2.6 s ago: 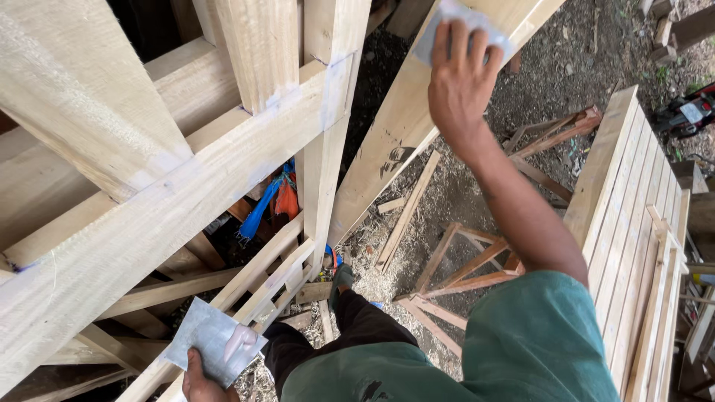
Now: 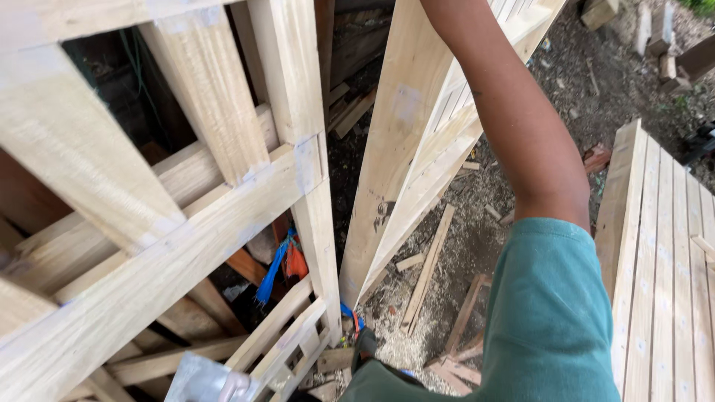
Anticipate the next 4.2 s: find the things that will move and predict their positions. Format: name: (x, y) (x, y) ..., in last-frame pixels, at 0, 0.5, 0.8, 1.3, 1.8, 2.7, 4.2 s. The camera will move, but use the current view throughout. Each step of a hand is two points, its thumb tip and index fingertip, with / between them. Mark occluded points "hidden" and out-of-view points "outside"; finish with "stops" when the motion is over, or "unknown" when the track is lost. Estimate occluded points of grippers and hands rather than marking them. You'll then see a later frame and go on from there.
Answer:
large metal plate with pink putty: hidden hidden (192, 375) (193, 350) (220, 271) (258, 154) (283, 191)
small metal putty scraper: hidden hidden hidden (359, 75) (332, 293) outside hidden

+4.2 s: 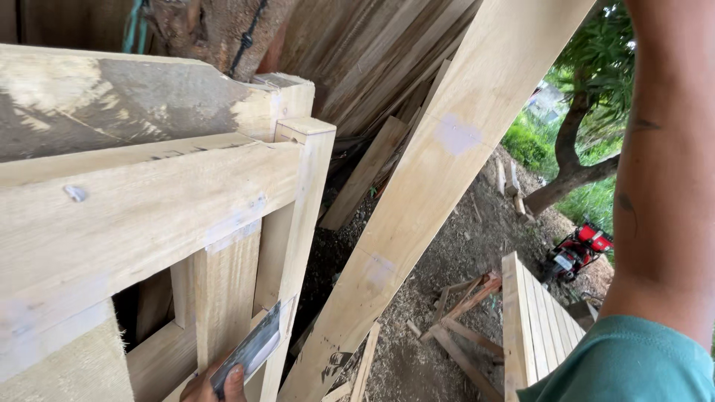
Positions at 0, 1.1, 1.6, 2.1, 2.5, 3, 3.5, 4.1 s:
large metal plate with pink putty: (248, 351) (253, 338) (244, 320) (238, 376) (212, 364) (197, 363) (219, 358) (222, 353)
small metal putty scraper: hidden (519, 30) (423, 364) (340, 372) (328, 355) (330, 350) (329, 350) (317, 381)
left hand: (235, 359)/(234, 346) (237, 353)/(233, 349) (222, 349)/(218, 351) (213, 364)/(206, 380) (207, 374)/(207, 367) (184, 399)/(183, 382) (216, 368)/(214, 358) (216, 371)/(214, 367)
right hand: (632, 12)/(598, 1) (538, 122)/(495, 111) (425, 379)/(425, 353) (342, 376)/(334, 364) (327, 367)/(319, 345) (330, 367)/(320, 345) (329, 368)/(319, 344) (315, 391)/(308, 366)

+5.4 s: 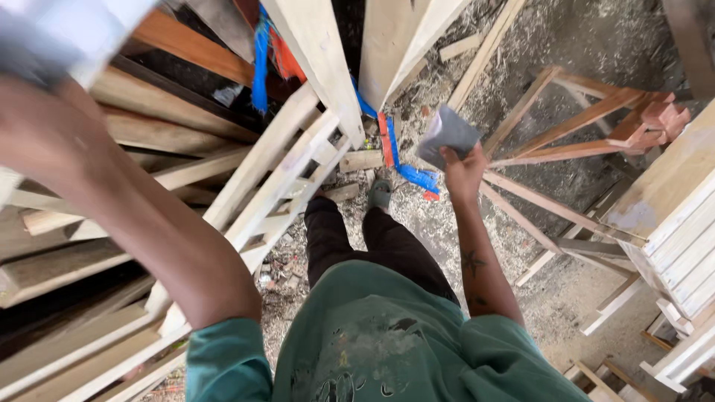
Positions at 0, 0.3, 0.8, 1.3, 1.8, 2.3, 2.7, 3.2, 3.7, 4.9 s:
large metal plate with pink putty: hidden (313, 111) (366, 180) (330, 189) (282, 201) (294, 193) (293, 212) (300, 215) (287, 237) (311, 194)
small metal putty scraper: (448, 137) (445, 149) (445, 181) (391, 200) (387, 48) (391, 39) (382, 51) (394, 47) (387, 49) (405, 197)
right hand: (443, 148)/(448, 135) (444, 159)/(440, 150) (448, 173)/(440, 173) (402, 190)/(386, 196) (385, 56)/(374, 39) (391, 57)/(378, 31) (381, 77)/(371, 50) (392, 64)/(381, 37) (386, 72)/(374, 41) (410, 207)/(411, 190)

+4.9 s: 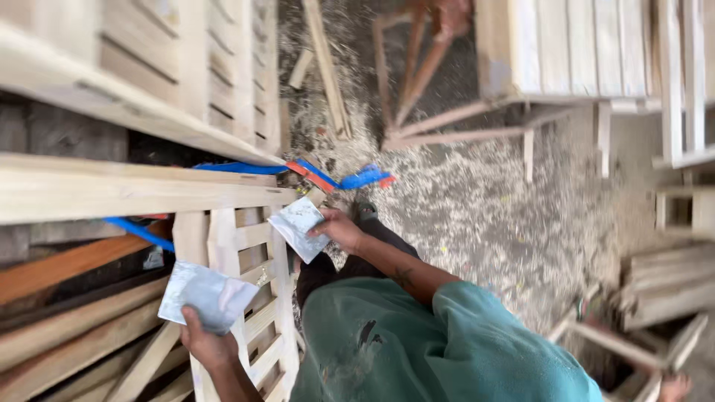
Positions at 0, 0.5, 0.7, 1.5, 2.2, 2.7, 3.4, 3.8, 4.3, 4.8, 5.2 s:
large metal plate with pink putty: (208, 297) (334, 202) (389, 185) (477, 151) (517, 160) (546, 165) (413, 214) (410, 216) (410, 213) (410, 214) (431, 211)
small metal putty scraper: (301, 229) (409, 183) (454, 169) (537, 198) (577, 212) (596, 206) (511, 128) (525, 111) (518, 99) (521, 102) (530, 229)
left hand: (184, 308)/(188, 292) (317, 211)/(317, 190) (375, 189)/(371, 171) (469, 152)/(459, 142) (512, 159)/(503, 152) (544, 170)/(530, 166) (405, 211)/(399, 204) (399, 211)/(403, 212) (398, 211)/(403, 211) (400, 210)/(398, 206) (423, 205)/(420, 201)
right hand: (310, 233)/(302, 220) (414, 190)/(413, 175) (455, 181)/(454, 171) (530, 203)/(541, 191) (579, 221)/(585, 213) (603, 208)/(598, 206) (510, 133)/(514, 128) (515, 117)/(511, 116) (506, 113)/(503, 105) (513, 112)/(513, 102) (534, 232)/(523, 227)

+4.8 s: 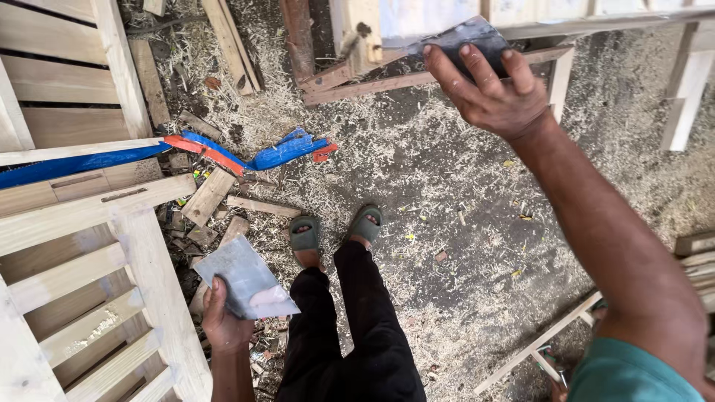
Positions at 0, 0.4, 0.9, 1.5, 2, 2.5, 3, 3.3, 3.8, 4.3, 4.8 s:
large metal plate with pink putty: (246, 279) (232, 315) (439, 340) outside outside outside outside outside outside outside outside
small metal putty scraper: (464, 47) (476, 298) outside outside outside outside outside outside outside outside outside
left hand: (212, 283)/(227, 264) (191, 322)/(213, 293) (418, 354)/(414, 313) outside outside outside outside outside outside outside outside
right hand: (447, 73)/(441, 49) (483, 303)/(466, 292) outside outside outside outside outside outside outside outside outside

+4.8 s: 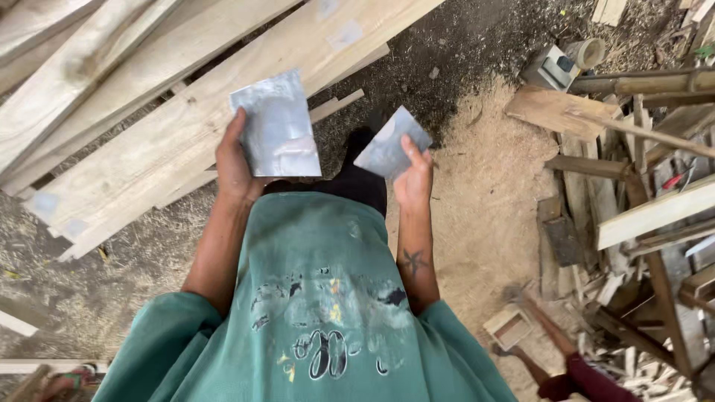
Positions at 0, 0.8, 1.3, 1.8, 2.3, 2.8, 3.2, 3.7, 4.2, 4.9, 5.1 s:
large metal plate with pink putty: (276, 125) (278, 115) (328, 165) (370, 158) (338, 114) (337, 71) (342, 81) (331, 80) (274, 163) (259, 182) (266, 181)
small metal putty scraper: (393, 144) outside outside outside outside outside outside (405, 38) (372, 92) (319, 121) (305, 117)
left hand: (241, 116)/(265, 110) (245, 132)/(240, 107) (328, 181)/(309, 182) (368, 171)/(345, 169) (341, 134)/(320, 128) (334, 112)/(315, 84) (341, 118)/(346, 77) (338, 110)/(367, 90) (267, 222)/(274, 187) (268, 226)/(252, 178) (274, 224)/(258, 180)
right hand: (406, 146)/(404, 134) outside outside outside outside outside outside (405, 45)/(406, 57) (370, 82)/(376, 94) (314, 115)/(318, 121) (306, 113)/(310, 122)

